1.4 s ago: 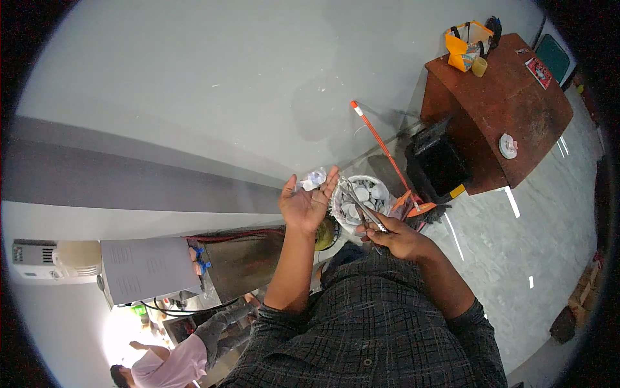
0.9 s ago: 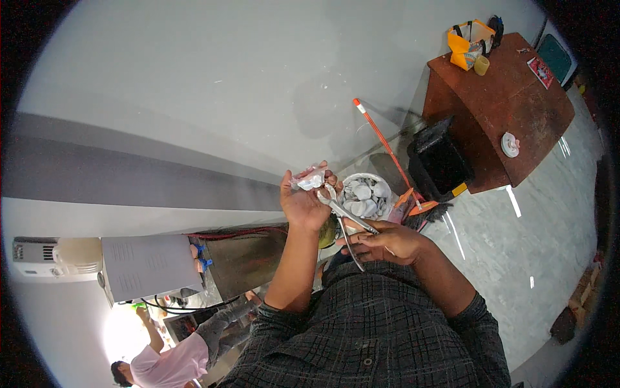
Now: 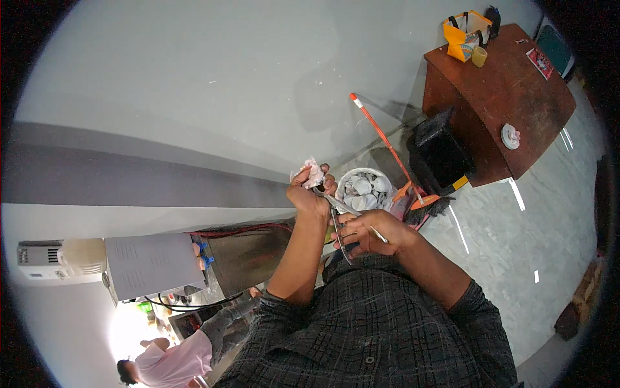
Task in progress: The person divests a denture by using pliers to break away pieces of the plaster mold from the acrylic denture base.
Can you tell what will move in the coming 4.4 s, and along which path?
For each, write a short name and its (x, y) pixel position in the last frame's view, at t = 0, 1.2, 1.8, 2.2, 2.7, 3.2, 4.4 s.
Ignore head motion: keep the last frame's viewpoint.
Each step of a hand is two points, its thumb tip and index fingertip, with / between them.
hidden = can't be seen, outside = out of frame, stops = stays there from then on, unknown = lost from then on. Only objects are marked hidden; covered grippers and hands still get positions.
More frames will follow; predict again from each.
steel plaster pliers: (342, 210) (337, 198) (365, 174) (328, 165) (335, 164) (340, 158) (468, 198)
pink denture with blue-white plaster: (312, 175) (311, 165) (312, 164) (326, 179) (336, 188) (344, 187) (455, 213)
left hand: (306, 169)/(310, 168) (295, 156)/(306, 156) (288, 154)/(306, 155) (325, 168)/(330, 171) (330, 191)/(331, 184) (329, 193)/(334, 181) (383, 166)/(381, 169)
right hand: (349, 222)/(333, 225) (344, 223)/(352, 236) (371, 195)/(376, 197) (337, 191)/(347, 177) (346, 194)/(350, 189) (349, 193)/(349, 189) (455, 221)/(453, 219)

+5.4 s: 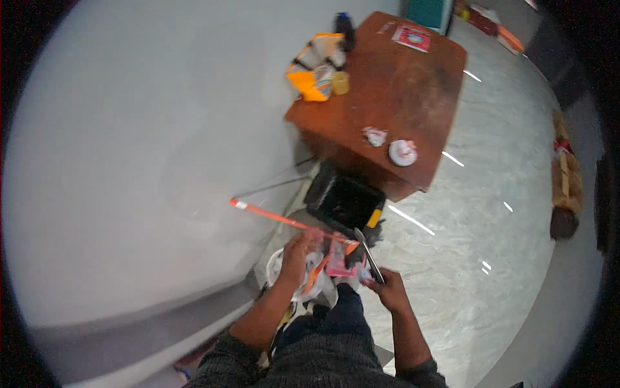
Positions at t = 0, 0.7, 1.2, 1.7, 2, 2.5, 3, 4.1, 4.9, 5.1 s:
steel plaster pliers: (369, 255) (262, 296) (259, 336) (260, 333) (262, 331) (265, 320) (229, 300) (220, 314) outside (266, 387)
pink denture with blue-white plaster: (365, 275) (233, 312) (221, 331) (225, 328) (229, 320) (218, 308) (231, 323) (233, 336) (238, 355) (239, 354)
left hand: (308, 234)/(316, 231) (220, 316)/(231, 303) (207, 330)/(217, 324) (211, 327)/(220, 324) (211, 318)/(224, 314) (207, 313)/(217, 303) (226, 326)/(231, 315) (231, 337)/(231, 329) (224, 350)/(232, 341) (230, 354)/(234, 343)
right hand: (364, 282)/(366, 276) (276, 314)/(268, 300) (275, 352)/(264, 339) (272, 345)/(266, 333) (273, 348)/(270, 339) (277, 333)/(267, 321) (244, 332)/(237, 313) (239, 339)/(232, 327) (255, 365)/(246, 373) (261, 366)/(251, 372)

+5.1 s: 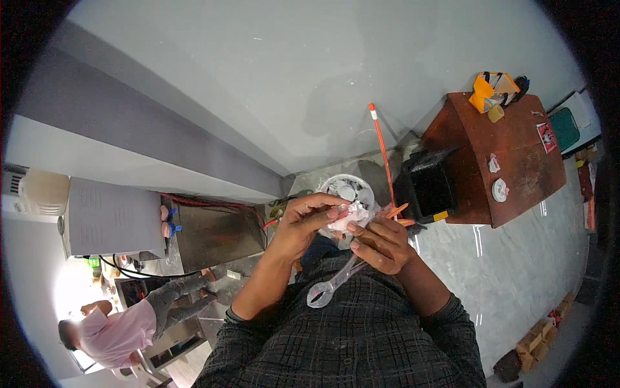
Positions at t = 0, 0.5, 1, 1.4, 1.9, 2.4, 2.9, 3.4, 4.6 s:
steel plaster pliers: (344, 275) (394, 177) (373, 207) (351, 230) (354, 231) (354, 233) (355, 232) (353, 238) (359, 223)
pink denture with blue-white plaster: (347, 216) (350, 207) (329, 207) (320, 207) (321, 209) (323, 208) (322, 208) (318, 213) (330, 182)
left hand: (332, 209)/(344, 202) (337, 209)/(344, 196) (317, 199)/(329, 193) (311, 200)/(316, 193) (312, 202)/(314, 196) (316, 200)/(319, 196) (313, 203)/(316, 193) (313, 209)/(312, 196) (326, 189)/(315, 173)
right hand: (353, 246)/(357, 242) (365, 210)/(377, 194) (378, 230)/(382, 217) (371, 259)/(366, 241) (374, 255)/(370, 236) (370, 253)/(376, 239) (372, 257)/(372, 247) (371, 263)/(371, 251) (370, 248)/(357, 238)

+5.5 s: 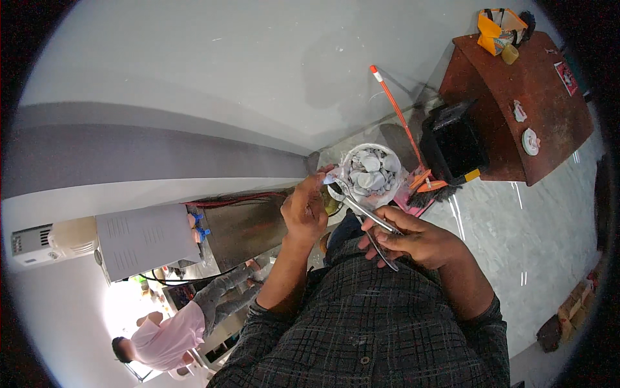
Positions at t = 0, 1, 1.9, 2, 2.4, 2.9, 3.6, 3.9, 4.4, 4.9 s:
steel plaster pliers: (361, 210) (359, 211) (355, 223) (355, 224) (353, 220) (354, 206) (353, 205) (353, 208) (358, 219) (348, 222)
pink denture with blue-white plaster: (330, 178) (329, 180) (320, 194) (321, 194) (319, 192) (319, 179) (305, 163) (307, 173) (309, 190) (317, 191)
left hand: (313, 191)/(320, 174) (319, 191)/(317, 171) (306, 176)/(333, 188) (308, 178)/(333, 189) (308, 176)/(327, 187) (298, 168)/(327, 172) (274, 153)/(302, 149) (278, 160)/(301, 155) (283, 175)/(289, 170) (297, 174)/(305, 162)
right hand: (377, 234)/(366, 229) (373, 238)/(366, 234) (374, 245)/(358, 241) (373, 245)/(358, 241) (365, 243)/(361, 238) (370, 234)/(373, 214) (361, 231)/(351, 218) (365, 236)/(352, 222) (380, 246)/(364, 233) (366, 239)/(351, 236)

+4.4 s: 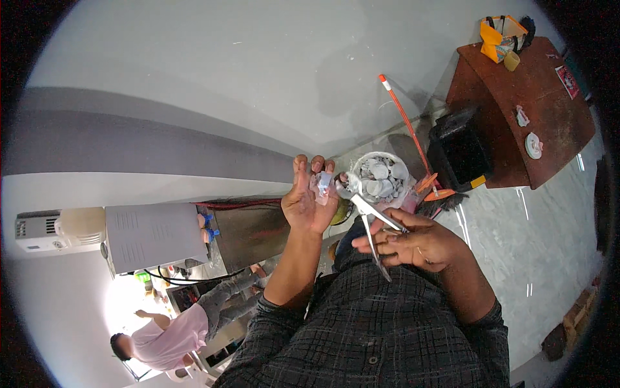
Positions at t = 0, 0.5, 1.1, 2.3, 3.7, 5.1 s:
pink denture with blue-white plaster: (322, 185) (330, 185) (334, 169) (336, 183) (341, 182) (340, 175)
left hand: (297, 171)/(303, 166) (311, 168)/(318, 158) (317, 151)/(328, 144) (318, 167)/(345, 172) (326, 161)/(352, 177) (322, 170)/(348, 168)
right hand: (389, 238)/(374, 227) (376, 232)/(361, 231) (370, 221)/(371, 216) (379, 232)/(369, 225) (378, 224)/(367, 222) (377, 216)/(362, 215)

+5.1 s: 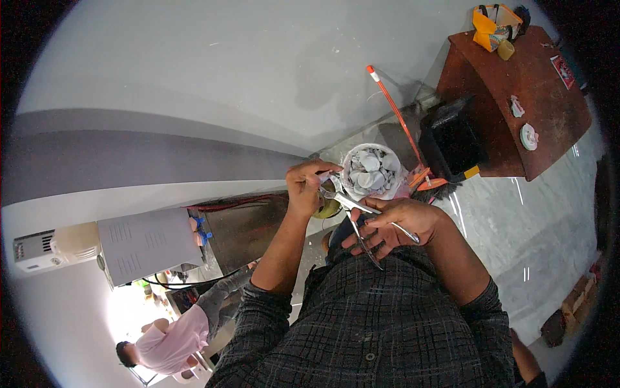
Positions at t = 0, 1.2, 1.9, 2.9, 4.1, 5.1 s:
pink denture with blue-white plaster: (327, 178) (340, 169) hidden (330, 170) (327, 174) (317, 186)
left hand: (308, 177)/(336, 169) (346, 175)/(338, 172) (353, 162)/(349, 163) (313, 155)/(339, 162) (310, 165)/(337, 166) (280, 181)/(331, 181)
right hand: (367, 221)/(352, 218) (383, 200)/(372, 204) (370, 203)/(377, 208) (370, 224)/(359, 211) (369, 229)/(354, 211) (368, 244)/(352, 222)

